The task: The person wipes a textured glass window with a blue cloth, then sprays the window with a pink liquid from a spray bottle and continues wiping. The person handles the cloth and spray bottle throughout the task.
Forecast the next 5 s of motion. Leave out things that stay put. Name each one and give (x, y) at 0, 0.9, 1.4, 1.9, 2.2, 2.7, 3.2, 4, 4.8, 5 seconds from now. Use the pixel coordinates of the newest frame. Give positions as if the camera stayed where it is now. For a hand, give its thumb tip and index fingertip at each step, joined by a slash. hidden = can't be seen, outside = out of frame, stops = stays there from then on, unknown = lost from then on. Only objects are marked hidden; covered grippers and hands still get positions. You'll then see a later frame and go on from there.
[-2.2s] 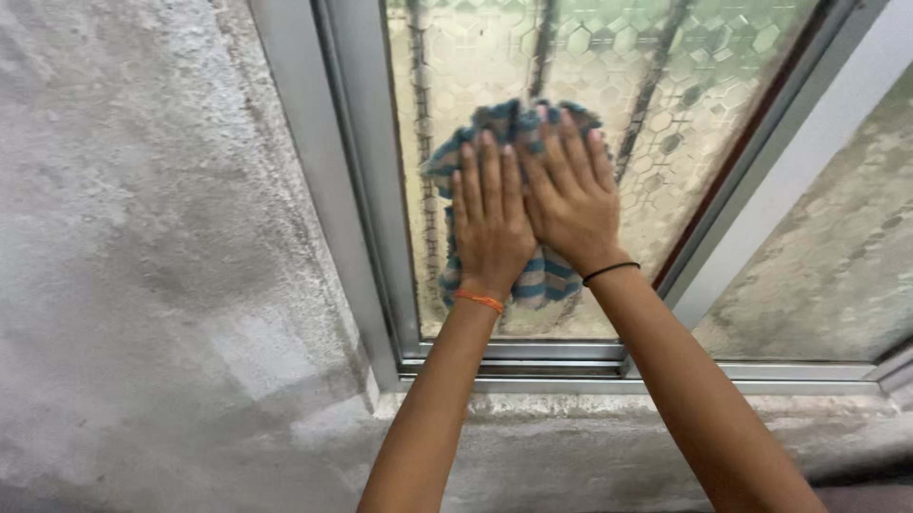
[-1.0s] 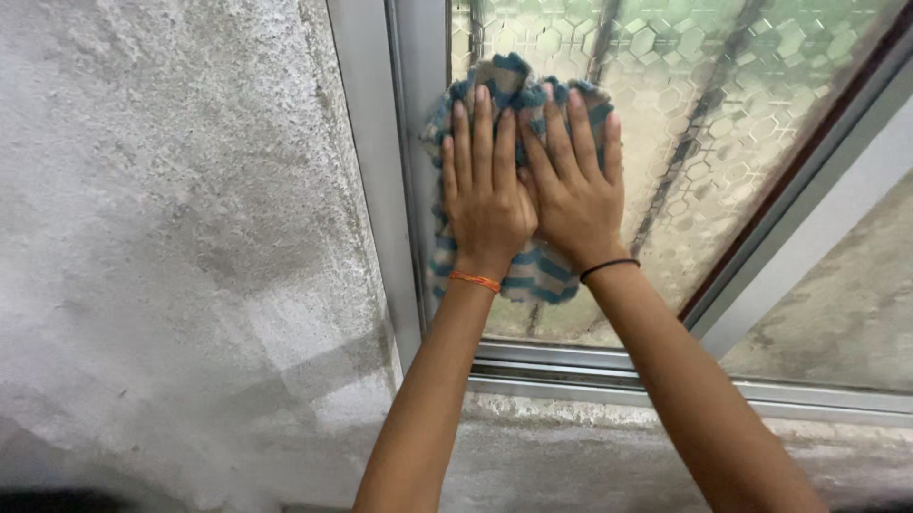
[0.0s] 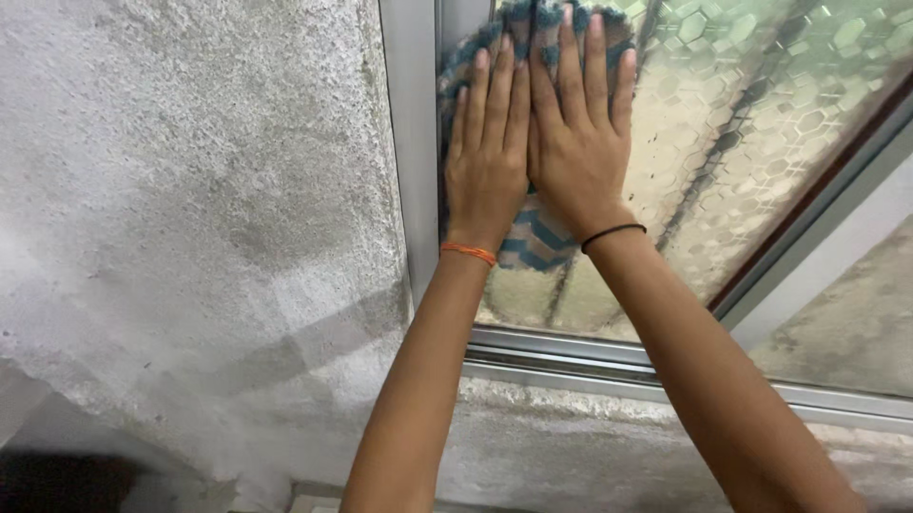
blue and grey striped cloth: (536, 125) (673, 176) (615, 335) (758, 206) (650, 341) (689, 225) (634, 288) (511, 305) (500, 315) (544, 280)
left hand: (514, 130)/(518, 79) (675, 156)/(681, 107) (614, 338)/(637, 308) (766, 188)/(778, 143) (650, 336)/(673, 307) (675, 223)/(689, 190) (595, 297)/(617, 262) (499, 328)/(492, 293) (501, 329)/(489, 292) (538, 287)/(538, 246)
right hand: (541, 116)/(541, 56) (689, 146)/(722, 90) (625, 335)/(649, 309) (769, 174)/(830, 131) (653, 327)/(677, 303) (688, 219)/(719, 180) (614, 290)/(636, 254) (503, 319)/(498, 289) (503, 323)/(495, 292) (552, 270)/(562, 232)

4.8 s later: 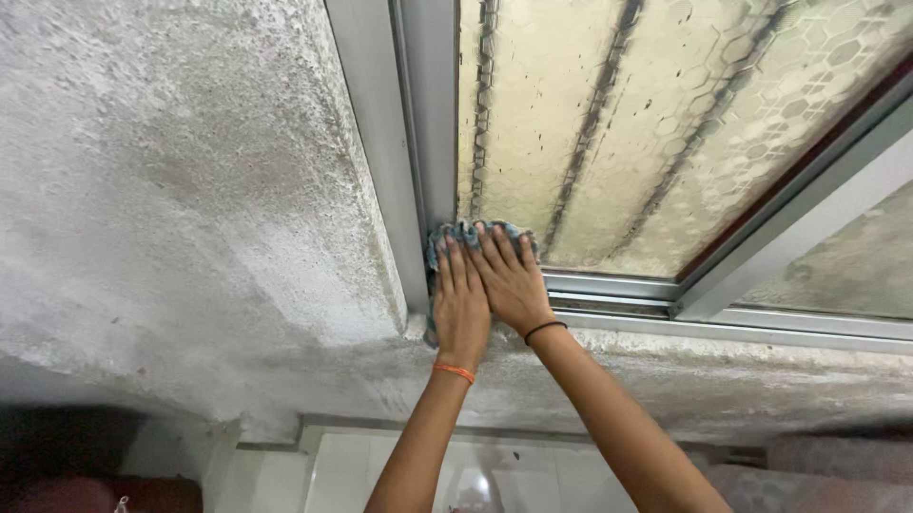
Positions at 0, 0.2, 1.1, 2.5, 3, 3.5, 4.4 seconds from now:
blue and grey striped cloth: (478, 268) (523, 228) (596, 255) (626, 273) (564, 214) (514, 249) (471, 276)
left hand: (479, 283)/(464, 245) (517, 236)/(514, 191) (593, 258)/(613, 221) (614, 278)/(625, 249) (526, 221)/(524, 181) (496, 260)/(487, 223) (464, 299)/(447, 265)
right hand: (483, 276)/(472, 243) (531, 216)/(541, 172) (601, 250)/(640, 213) (609, 280)/(637, 248) (545, 213)/(556, 172) (508, 260)/(503, 225) (466, 285)/(453, 257)

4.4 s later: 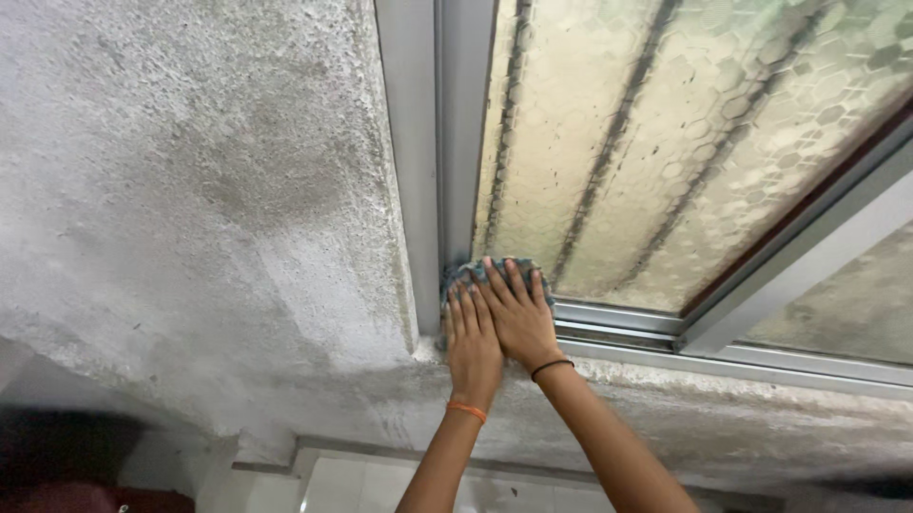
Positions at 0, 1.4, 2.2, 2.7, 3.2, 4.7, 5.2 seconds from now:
blue and grey striped cloth: (495, 299) (505, 316) (514, 319) (569, 338) (617, 310) (635, 306) (690, 222)
left hand: (488, 320)/(473, 286) (515, 323)/(506, 294) (512, 330)/(501, 300) (587, 339)/(587, 308) (640, 304)/(624, 255) (649, 297)/(659, 264) (693, 219)/(681, 173)
right hand: (489, 308)/(479, 279) (529, 335)/(525, 299) (526, 335)/(532, 301) (636, 352)/(626, 315) (636, 306)/(672, 271) (650, 296)/(696, 275) (701, 227)/(749, 192)

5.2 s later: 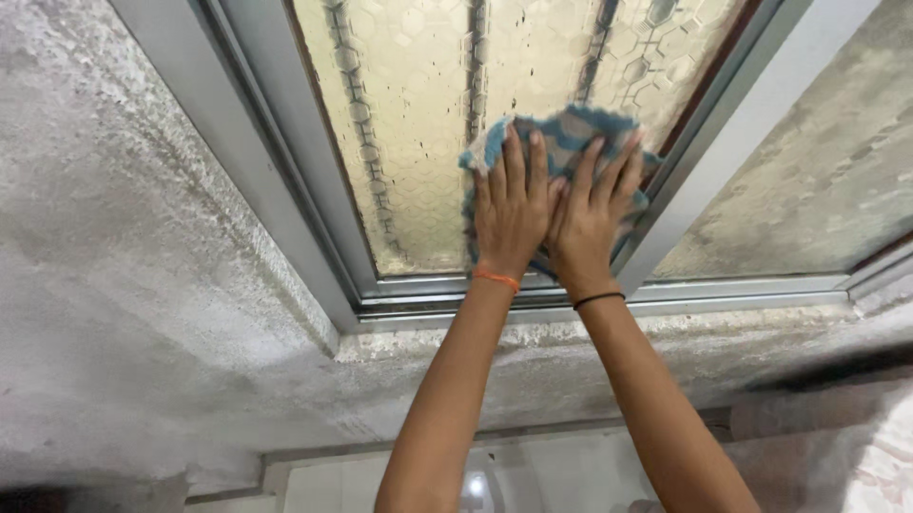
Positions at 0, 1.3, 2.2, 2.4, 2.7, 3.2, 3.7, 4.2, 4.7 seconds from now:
blue and grey striped cloth: (553, 188) (527, 277) (436, 285) (393, 232) (413, 276) (402, 210) (414, 268) (414, 231) (411, 249)
left hand: (559, 183)/(534, 139) (530, 270)/(541, 236) (408, 292)/(386, 262) (364, 237)/(335, 206) (377, 283)/(357, 256) (416, 235)/(397, 200) (407, 263)/(386, 247) (410, 216)/(377, 185) (410, 241)/(377, 216)
right hand: (565, 191)/(598, 149) (532, 273)/(558, 240) (417, 283)/(400, 254) (380, 230)/(366, 202) (387, 278)/(371, 253) (411, 202)/(400, 163) (411, 262)/(401, 236) (414, 208)/(408, 173) (413, 235)/(403, 202)

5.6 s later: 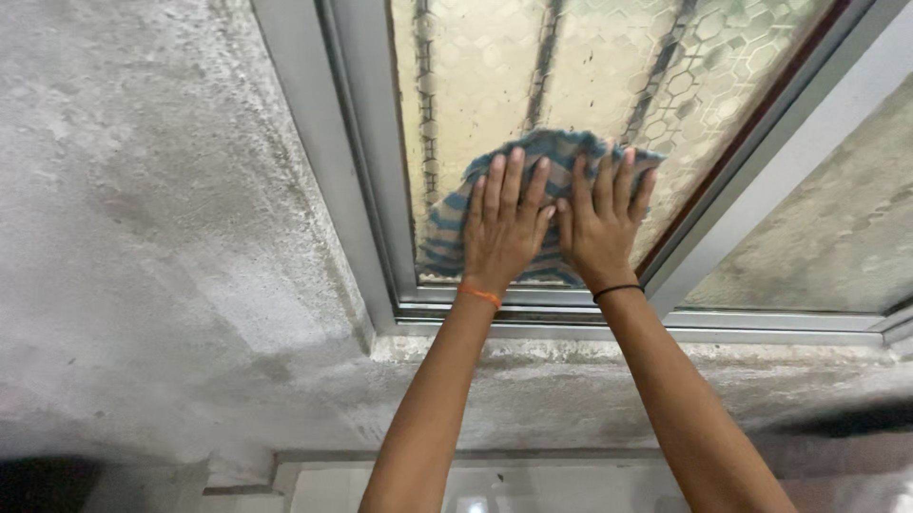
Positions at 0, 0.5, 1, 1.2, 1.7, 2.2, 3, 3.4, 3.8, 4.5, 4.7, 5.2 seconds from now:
blue and grey striped cloth: (539, 211) (545, 273) (604, 237) (578, 299) (619, 194) (561, 281) (449, 276) (434, 208) (434, 274) (431, 299) (438, 310) (532, 320)
left hand: (545, 214)/(534, 174) (562, 268)/(568, 245) (622, 218)/(624, 187) (598, 286)/(606, 261) (643, 167)/(648, 124) (550, 273)/(558, 241) (440, 263)/(440, 240) (416, 213)/(408, 188) (426, 285)/(408, 257) (423, 305)/(401, 280) (436, 310)/(415, 284) (540, 326)/(532, 291)
right hand: (558, 207)/(574, 169) (565, 267)/(578, 247) (628, 215)/(658, 187) (593, 277)/(614, 265) (655, 165)/(681, 130) (568, 265)/(583, 241) (459, 268)/(455, 235) (407, 193)/(409, 166) (414, 270)/(405, 240) (417, 298)/(401, 275) (450, 318)/(431, 293) (548, 328)/(546, 294)

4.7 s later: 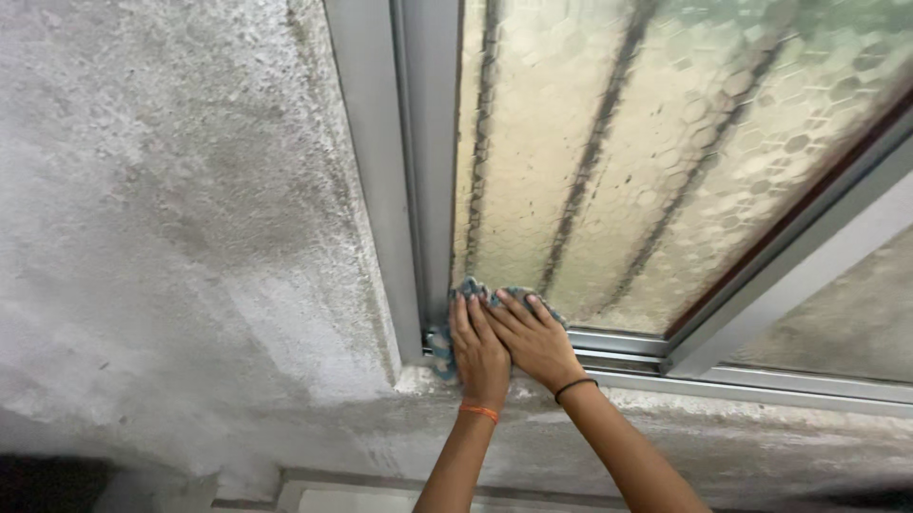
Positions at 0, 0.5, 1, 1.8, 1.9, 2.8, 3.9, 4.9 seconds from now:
blue and grey striped cloth: (491, 325) (591, 344) (549, 266) (565, 262) (563, 285) (585, 276) (499, 319) (627, 282)
left hand: (489, 324)/(471, 297) (599, 351)/(595, 314) (551, 240)/(550, 212) (541, 251)/(530, 216) (539, 275)/(526, 246) (575, 271)/(568, 237) (485, 320)/(477, 294) (623, 272)/(629, 241)
right hand: (502, 334)/(484, 306) (607, 354)/(608, 319) (553, 257)/(572, 222) (554, 251)/(561, 214) (551, 279)/(556, 248) (582, 270)/(589, 237) (496, 325)/(487, 298) (633, 268)/(652, 236)

